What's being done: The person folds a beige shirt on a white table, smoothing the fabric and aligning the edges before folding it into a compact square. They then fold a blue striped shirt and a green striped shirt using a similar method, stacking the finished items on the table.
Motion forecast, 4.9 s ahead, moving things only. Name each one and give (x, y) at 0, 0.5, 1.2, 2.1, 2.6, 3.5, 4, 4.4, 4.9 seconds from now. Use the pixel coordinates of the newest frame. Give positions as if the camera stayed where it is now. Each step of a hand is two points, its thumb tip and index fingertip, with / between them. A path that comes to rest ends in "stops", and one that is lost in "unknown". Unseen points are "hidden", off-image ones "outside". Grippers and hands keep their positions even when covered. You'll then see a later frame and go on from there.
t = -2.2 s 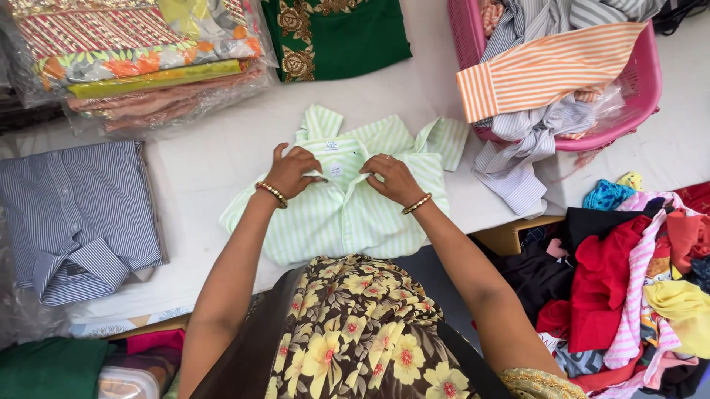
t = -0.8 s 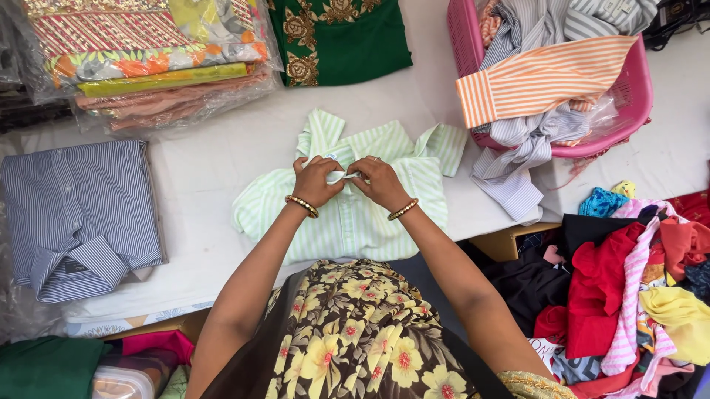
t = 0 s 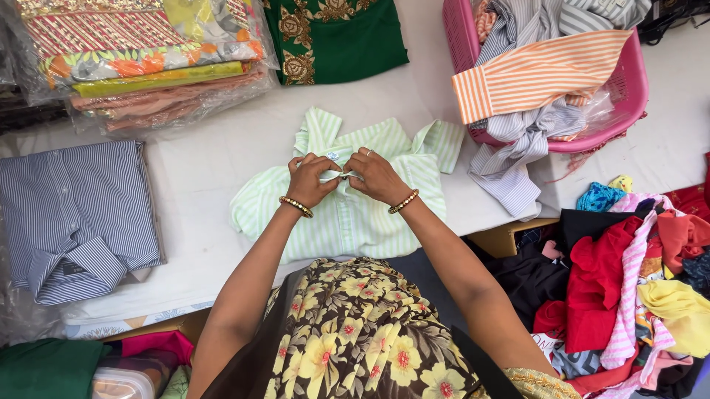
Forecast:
light green striped shirt: (346, 211) (346, 210) (345, 209) (356, 205) (355, 179) (636, 62) (326, 128) (319, 136) (317, 116)
left hand: (339, 182)/(338, 174) (340, 179)/(338, 173) (337, 172)/(338, 167) (301, 170)/(293, 155) (276, 163)/(275, 147) unknown
right hand: (351, 182)/(347, 173) (351, 178)/(349, 170) (347, 171)/(349, 162) (407, 179)/(414, 164) (453, 156)/(462, 138) outside (300, 261)/(283, 250) (421, 230)/(408, 214) (419, 138)/(426, 118)

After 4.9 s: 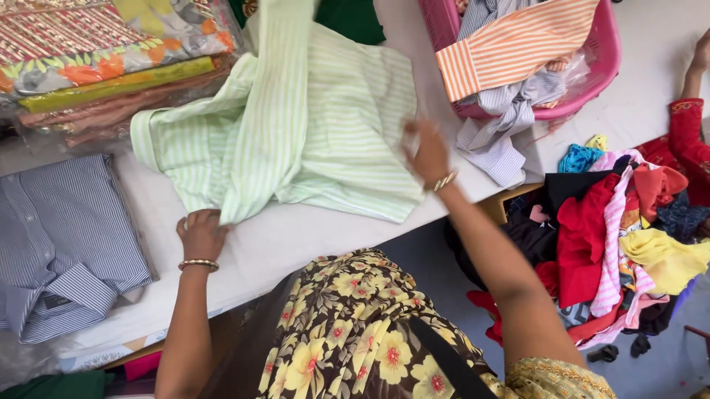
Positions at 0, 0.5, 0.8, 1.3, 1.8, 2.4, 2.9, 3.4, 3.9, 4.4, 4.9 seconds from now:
light green striped shirt: (294, 127) (305, 116) (311, 115) (293, 3) (307, 135) (311, 140) (306, 155) (298, 136) (296, 139) (302, 147) (306, 155)
left hand: (232, 230)/(220, 215) (138, 178)/(134, 176) (55, 209)/(51, 213) outside (217, 260)/(211, 254) (195, 243)/(193, 237) (249, 269)/(235, 256) (202, 202)/(187, 191) (191, 238)/(178, 234) (221, 266)/(214, 265) (275, 257)/(279, 249)
right hand: (401, 145)/(407, 126) (429, 172)/(429, 169) (541, 81)/(546, 82) outside (438, 172)/(429, 170) (441, 150)/(447, 150) (427, 194)/(424, 185) (421, 124)/(427, 115) (436, 141)/(440, 140) (445, 163)/(452, 155) (307, 110)/(291, 110)

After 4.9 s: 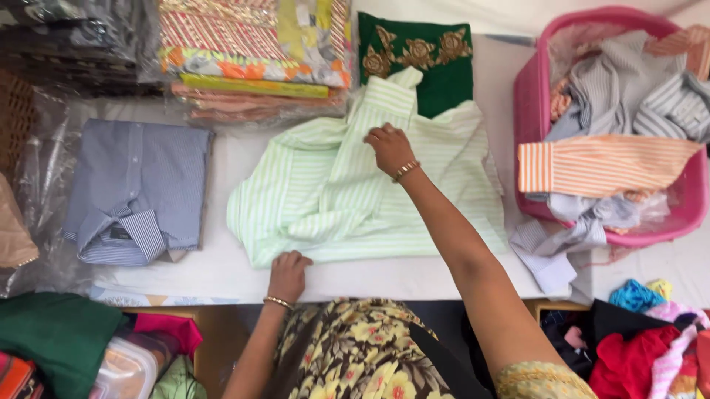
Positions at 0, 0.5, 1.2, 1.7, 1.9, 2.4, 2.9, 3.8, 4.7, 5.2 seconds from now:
left hand: (301, 268)/(309, 262) (302, 260)/(307, 255) (289, 246)/(295, 240) (284, 247)/(290, 243) (280, 252)/(283, 250) (274, 245)/(249, 226) (274, 240)/(269, 231) (294, 251)/(289, 229) (295, 230)/(303, 224) (287, 236)/(292, 241)
right hand: (380, 147)/(366, 143) (399, 93)/(399, 94) (533, 189)/(527, 176) (505, 247)/(508, 238) (509, 246)/(514, 234) (504, 243)/(532, 239) (499, 236)/(507, 218) (495, 237)/(500, 217) (507, 244)/(504, 240) (526, 240)/(523, 233)

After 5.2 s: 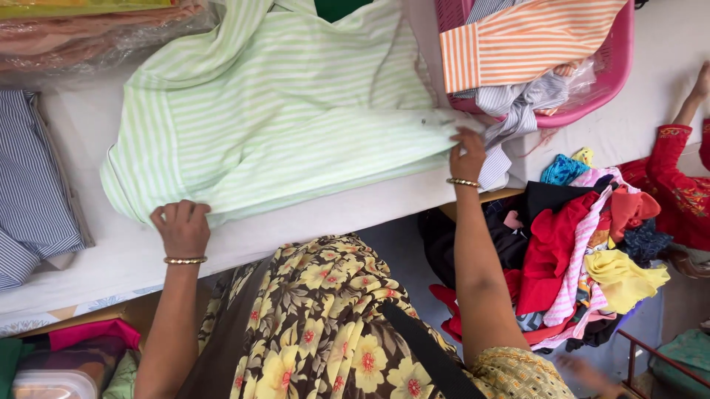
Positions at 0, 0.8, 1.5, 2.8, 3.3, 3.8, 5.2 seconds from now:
light green striped shirt: (283, 116) (287, 113) (277, 107) (285, 109) (287, 144) (256, 133) (254, 122)
left hand: (198, 207)/(205, 210) (156, 214)/(139, 206) (119, 152)/(84, 142) (147, 111)/(145, 105) (169, 139)/(146, 109) (101, 125)/(83, 114) (91, 116)/(76, 115)
right hand: (458, 145)/(454, 138) (444, 166)/(445, 149) (375, 46)/(367, 22) (418, 68)/(413, 53) (400, 76)/(388, 55) (377, 62)/(382, 54) (395, 34)/(408, 24)

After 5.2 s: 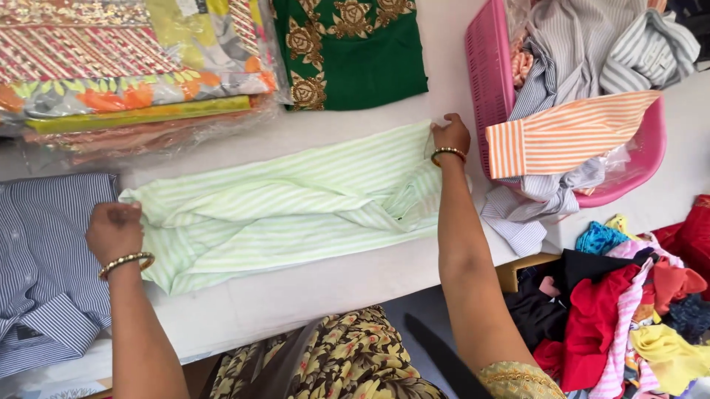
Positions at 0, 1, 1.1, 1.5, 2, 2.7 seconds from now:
left hand: (145, 205)/(132, 204) (189, 187)/(121, 163) (185, 192)/(121, 167) (145, 233)/(101, 226) (194, 216)/(194, 180) (195, 203)/(203, 200)
right hand: (430, 126)/(443, 117) (427, 145)/(446, 120) (426, 145)/(443, 120) (422, 168)/(425, 145) (358, 210)/(355, 191) (435, 195)/(433, 183)

